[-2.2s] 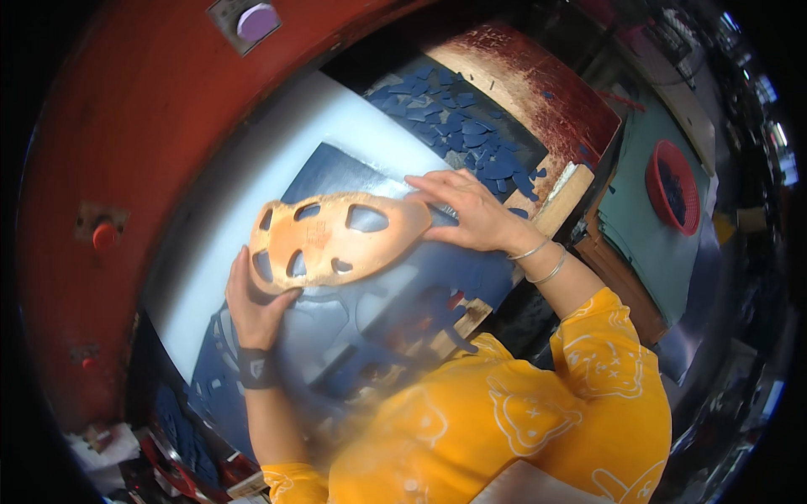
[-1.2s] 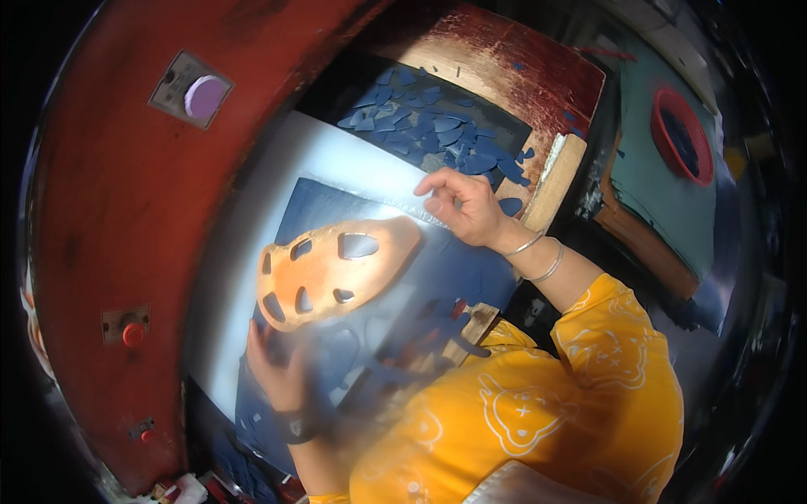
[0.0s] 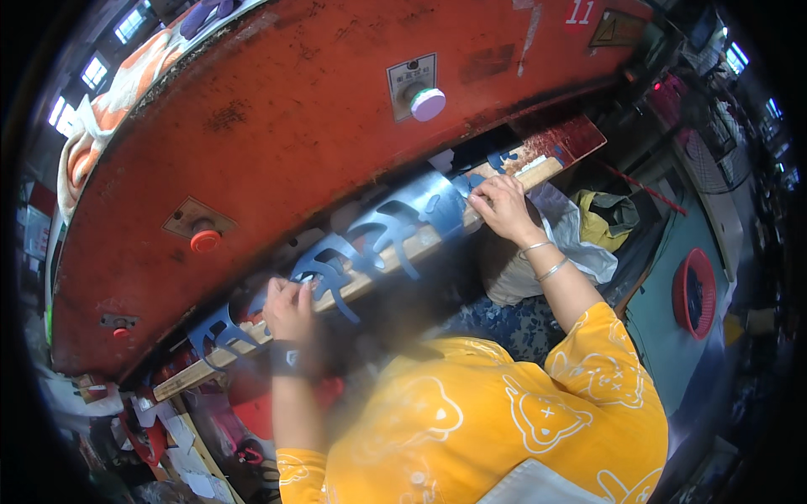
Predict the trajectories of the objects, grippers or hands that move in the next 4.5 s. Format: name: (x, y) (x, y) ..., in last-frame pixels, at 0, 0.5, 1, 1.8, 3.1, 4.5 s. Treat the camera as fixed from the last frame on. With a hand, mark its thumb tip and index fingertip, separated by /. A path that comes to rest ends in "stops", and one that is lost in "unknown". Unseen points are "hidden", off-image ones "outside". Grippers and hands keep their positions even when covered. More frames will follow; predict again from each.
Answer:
orange shoe-shaped cutting die: hidden hidden (333, 152) (339, 111) (458, 118) (458, 118)
bunch of blue cut shoe uppers: hidden hidden hidden hidden (282, 136) (150, 142)
sliding press table with wooden front rail: (378, 267) (372, 274) (276, 274) stops
left hand: (308, 286)/(302, 289) (309, 286)/(303, 292) (337, 235)/(335, 226) (374, 192)/(370, 165) (263, 135)/(275, 126) (124, 142)/(131, 119)
right hand: (472, 200)/(478, 198) (475, 206)/(476, 194) (383, 176)/(354, 134) (360, 107)/(348, 111) (326, 126)/(326, 124) (306, 169)/(300, 153)

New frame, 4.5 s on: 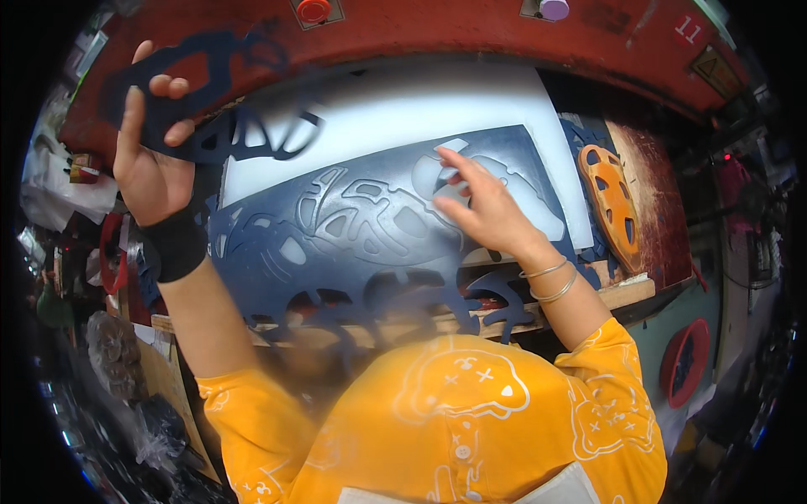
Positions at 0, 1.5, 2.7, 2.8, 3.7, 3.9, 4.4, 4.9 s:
bunch of blue cut shoe uppers: (189, 94) (298, 170) (196, 117) (207, 119) (251, 123) (154, 159) (248, 240) (176, 236)
left hand: (135, 98)/(158, 46) (301, 177)/(301, 125) (125, 100)/(166, 47) (130, 100)/(174, 44) (217, 110)/(230, 75) (111, 135)/(117, 104) (317, 297)/(325, 249) (177, 242)/(165, 205)
right hand: (437, 199)/(433, 165) (332, 192)/(344, 192) (274, 216)/(258, 165) (270, 221)/(257, 161) (281, 190)/(281, 184) (322, 191)/(328, 169) (383, 219)/(373, 194) (213, 282)/(216, 247)

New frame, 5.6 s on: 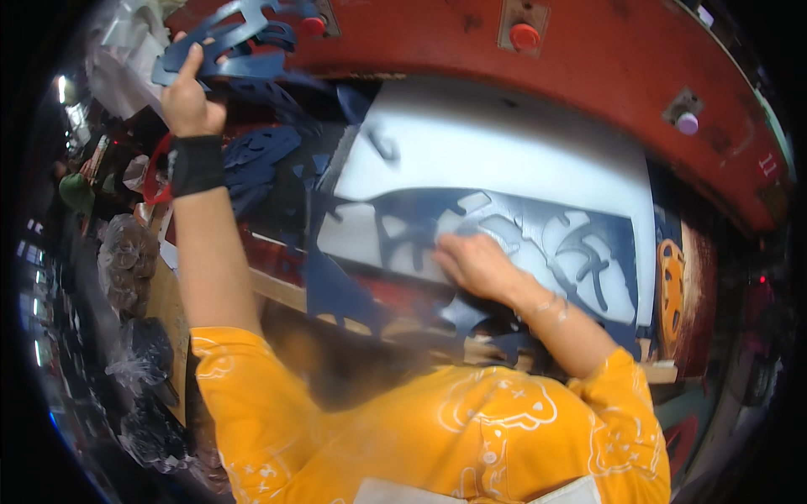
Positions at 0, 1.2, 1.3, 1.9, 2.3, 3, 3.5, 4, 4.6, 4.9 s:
blue sheet with cut-out holes: (467, 258) (472, 261) (472, 261) (472, 261) (472, 261) (466, 281) (549, 432) outside (443, 497) (443, 497)
bunch of blue cut shoe uppers: (233, 50) (398, 65) (396, 68) (269, 108) (205, 133) hidden hidden hidden hidden hidden
left hand: (199, 40)/(196, 26) (403, 37)/outside (408, 42)/outside (229, 81)/(250, 48) (250, 129)/(230, 93) (317, 197)/(321, 197) (690, 226)/(699, 218) (606, 497)/outside (596, 384)/(599, 383) (569, 359)/(571, 350)
right hand: (434, 255)/(441, 252) (435, 233)/(419, 215) (434, 227)/(423, 211) (495, 233)/(489, 208) (562, 267)/(558, 246) (602, 380)/(599, 377) outside outside outside outside

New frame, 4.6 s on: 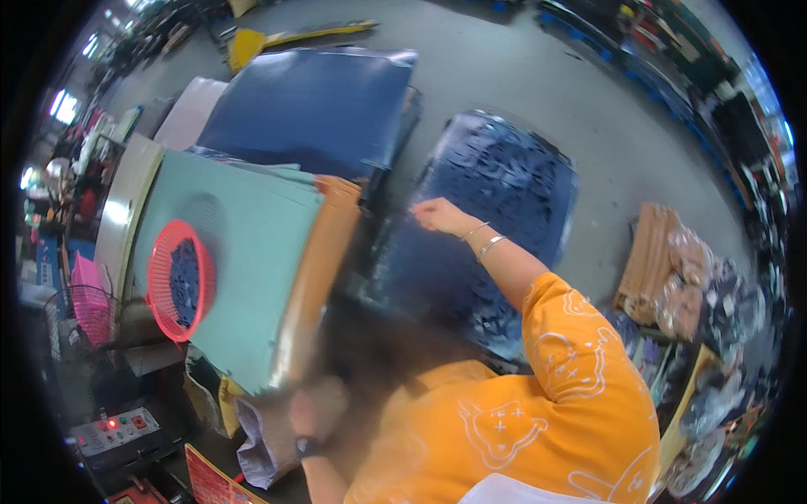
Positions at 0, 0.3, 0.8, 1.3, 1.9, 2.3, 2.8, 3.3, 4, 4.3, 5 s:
large smooth blue sheet: (313, 107) (313, 107) (292, 106) outside outside outside outside outside outside outside outside
left hand: (308, 398)/(301, 391) (344, 438)/(340, 435) (355, 432)/(357, 425) (273, 401)/(260, 393) outside outside outside outside unknown
right hand: (421, 217)/(415, 213) (365, 158)/(370, 156) (327, 95)/(336, 94) unknown

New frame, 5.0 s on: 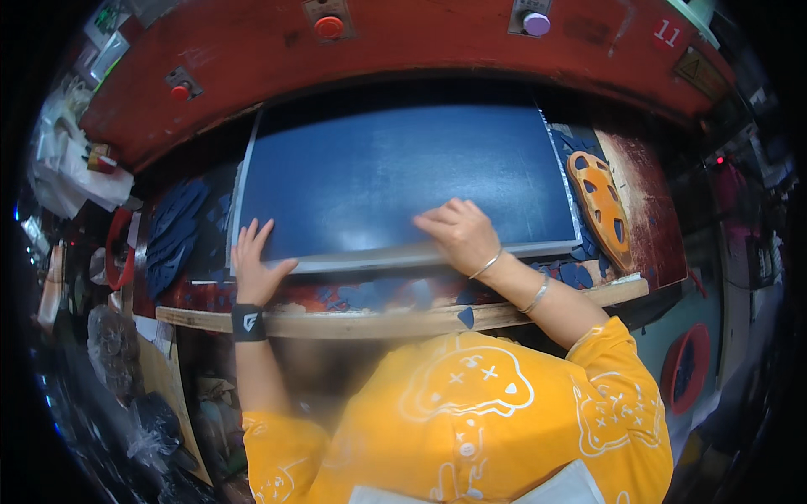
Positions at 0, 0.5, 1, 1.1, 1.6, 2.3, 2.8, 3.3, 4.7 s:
orange shoe-shaped cutting die: (600, 209) (593, 197) (624, 248) (596, 283) (606, 320) (268, 187) (273, 172) (268, 181) hidden
sliding press table with wooden front rail: (410, 324) (410, 324) (410, 324) (410, 324) (410, 324) (410, 324) (410, 324) (410, 324) (329, 294)
left hand: (293, 258)/(272, 220) (263, 230)/(240, 217) (254, 232)/(236, 221) (255, 230)/(235, 217) (439, 329)/(476, 287) (252, 258)/(247, 241) (253, 261)/(247, 245) (251, 261)/(245, 244) (277, 284)/(270, 285)
right hand: (437, 229)/(420, 217) (584, 238)/(610, 190) (665, 266)/(621, 228) (651, 288)/(602, 253) (543, 367)/(574, 296) (261, 229)/(263, 176) (270, 216)/(269, 175) (275, 221)/(280, 163) (542, 211)/(595, 193)

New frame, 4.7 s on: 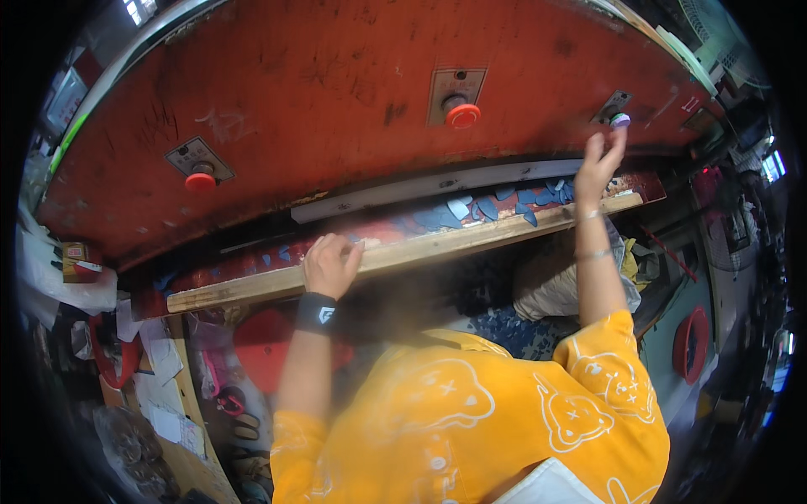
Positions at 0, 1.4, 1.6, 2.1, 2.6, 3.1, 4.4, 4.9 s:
orange shoe-shaped cutting die: hidden (358, 249) (371, 268) (440, 260) (454, 237) (475, 218) (475, 218) (438, 162)
sliding press table with wooden front rail: (416, 249) (448, 400) (448, 400) (448, 400) (448, 400) (481, 360) (481, 271) (482, 248)
left hand: (359, 245)/(349, 250) (372, 299)/(320, 271) (410, 331)/(342, 292) (391, 325)/(370, 306) (394, 316)/(373, 298) (483, 333)/(480, 330) (452, 260)/(438, 273) (452, 178)/(413, 169)
right hand: (585, 135)/(607, 125) (377, 306)/(361, 251) (397, 332)/(380, 267) (456, 307)/(439, 243) (465, 297)/(453, 256) (599, 155)/(622, 138) (532, 269)/(525, 254) (445, 206)/(438, 167)

